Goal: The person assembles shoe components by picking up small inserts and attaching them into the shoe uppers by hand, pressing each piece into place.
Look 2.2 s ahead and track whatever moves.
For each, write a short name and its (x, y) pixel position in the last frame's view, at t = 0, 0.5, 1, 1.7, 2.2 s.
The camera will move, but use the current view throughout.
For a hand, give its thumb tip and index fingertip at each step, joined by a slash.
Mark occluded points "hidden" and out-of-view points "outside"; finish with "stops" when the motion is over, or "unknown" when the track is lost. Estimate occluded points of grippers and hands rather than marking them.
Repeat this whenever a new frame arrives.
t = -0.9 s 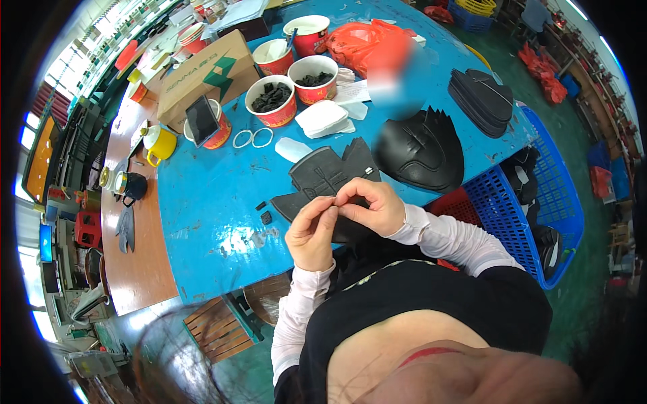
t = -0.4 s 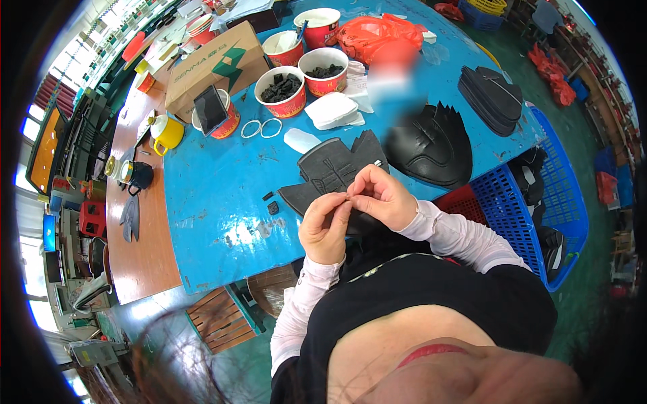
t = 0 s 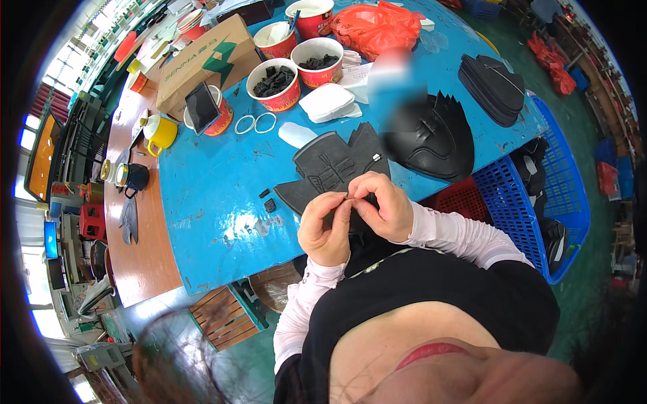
left hand: (346, 204)/(337, 196) (350, 206)/(338, 201) (337, 219)/(334, 205) (334, 186)/(341, 170) (335, 189)/(340, 174)
right hand: (355, 197)/(360, 189) (356, 202)/(362, 190) (365, 185)/(372, 175) (358, 162)/(357, 158) (373, 160)/(360, 159)

